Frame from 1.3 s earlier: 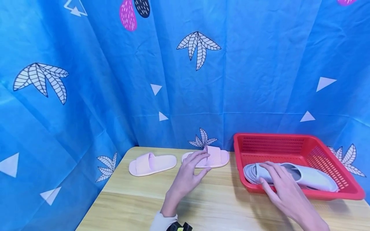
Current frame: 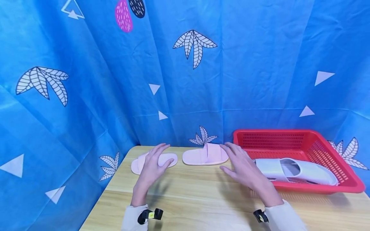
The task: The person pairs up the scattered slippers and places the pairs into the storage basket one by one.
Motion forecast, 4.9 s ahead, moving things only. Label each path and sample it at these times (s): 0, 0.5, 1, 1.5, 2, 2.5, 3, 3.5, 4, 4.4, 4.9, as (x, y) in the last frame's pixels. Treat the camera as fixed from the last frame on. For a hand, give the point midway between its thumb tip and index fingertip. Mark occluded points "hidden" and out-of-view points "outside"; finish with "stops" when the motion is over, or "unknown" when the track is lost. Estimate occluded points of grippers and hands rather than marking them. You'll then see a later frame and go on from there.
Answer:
pink slipper: (154, 163) (154, 163) (154, 163) (154, 162) (153, 162) (154, 163) (155, 164) (154, 165) (148, 161) (147, 156) (152, 153)
pink slipper: (206, 156) (206, 156) (206, 156) (204, 156) (204, 156) (205, 156) (206, 158) (205, 157) (199, 149) (201, 146) (209, 141)
left hand: (169, 153) (158, 154) (150, 155) (149, 156) (150, 160) (149, 162) (150, 163) (149, 165) (142, 161) (141, 157) (146, 154)
right hand: (218, 158) (208, 154) (205, 153) (203, 153) (207, 153) (207, 154) (207, 158) (203, 156) (196, 148) (199, 143) (208, 139)

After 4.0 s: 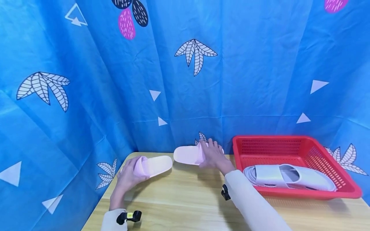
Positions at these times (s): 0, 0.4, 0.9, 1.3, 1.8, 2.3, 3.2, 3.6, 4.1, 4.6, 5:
pink slipper: (148, 167) (147, 162) (152, 159) (155, 155) (160, 153) (163, 152) (165, 149) (167, 149) (167, 149) (173, 150) (177, 151)
pink slipper: (199, 155) (202, 151) (210, 147) (216, 148) (231, 148) (247, 149) (264, 147) (265, 147) (260, 147) (258, 148) (257, 149)
left hand: (141, 167) (141, 162) (146, 159) (148, 155) (154, 155) (157, 154) (157, 152) (158, 152) (159, 152) (164, 153) (168, 153)
right hand: (196, 153) (199, 149) (209, 145) (217, 149) (234, 150) (251, 152) (272, 152) (273, 152) (268, 152) (265, 153) (264, 153)

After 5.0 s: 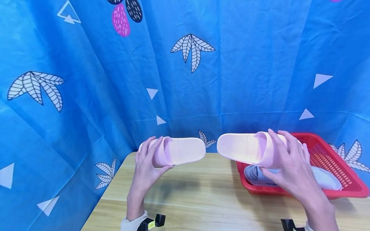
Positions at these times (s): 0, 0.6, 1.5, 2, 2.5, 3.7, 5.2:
pink slipper: (172, 151) (175, 152) (177, 152) (178, 152) (179, 152) (184, 155) (191, 157)
pink slipper: (256, 149) (253, 150) (250, 151) (248, 152) (245, 154) (239, 156) (232, 159)
left hand: (165, 153) (168, 153) (170, 154) (171, 154) (173, 154) (178, 156) (188, 159)
right hand: (264, 153) (260, 154) (255, 155) (253, 156) (251, 156) (244, 160) (235, 161)

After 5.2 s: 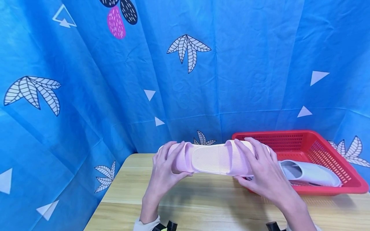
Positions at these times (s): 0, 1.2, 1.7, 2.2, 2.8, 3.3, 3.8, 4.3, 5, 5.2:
pink slipper: (190, 158) (193, 160) (196, 161) (198, 162) (199, 164) (200, 164) (199, 166) stops
pink slipper: (230, 158) (223, 161) (218, 162) (215, 163) (214, 164) (215, 164) (214, 166) (213, 167) (212, 168) (210, 168)
left hand: (186, 160) (192, 163) (194, 164) (197, 165) (197, 167) (199, 168) stops
right hand: (233, 160) (231, 166) (229, 167) (226, 168) (224, 169) (224, 168) (223, 170) (221, 171) (219, 172) (217, 173)

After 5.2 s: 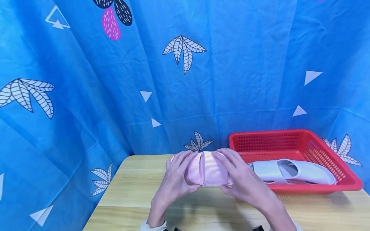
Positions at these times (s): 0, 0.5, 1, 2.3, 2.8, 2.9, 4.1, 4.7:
pink slipper: (198, 169) (198, 168) (199, 167) (187, 162) (186, 163) (186, 163) (188, 163) (193, 162)
pink slipper: (207, 169) (209, 168) (211, 167) (200, 161) (199, 162) (199, 161) (200, 161) (203, 160)
left hand: (197, 171) (197, 171) (198, 170) (186, 164) (185, 164) (185, 165) (186, 165) (190, 164)
right hand: (214, 174) (216, 173) (226, 170) (246, 163) (262, 172) (265, 174) (284, 186) (287, 188)

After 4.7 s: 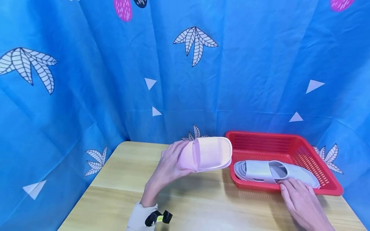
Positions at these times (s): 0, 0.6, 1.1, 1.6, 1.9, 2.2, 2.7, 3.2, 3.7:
pink slipper: (192, 155) (206, 151) (224, 146) (242, 143) (249, 146) (251, 147) (256, 148) (259, 150) (258, 155)
pink slipper: (203, 154) (218, 149) (236, 144) (254, 142) (260, 145) (261, 145) (266, 148) (270, 149) (270, 151)
left hand: (189, 157) (203, 152) (221, 145) (239, 142) (246, 143) (249, 144) (251, 146) (248, 150) (249, 152)

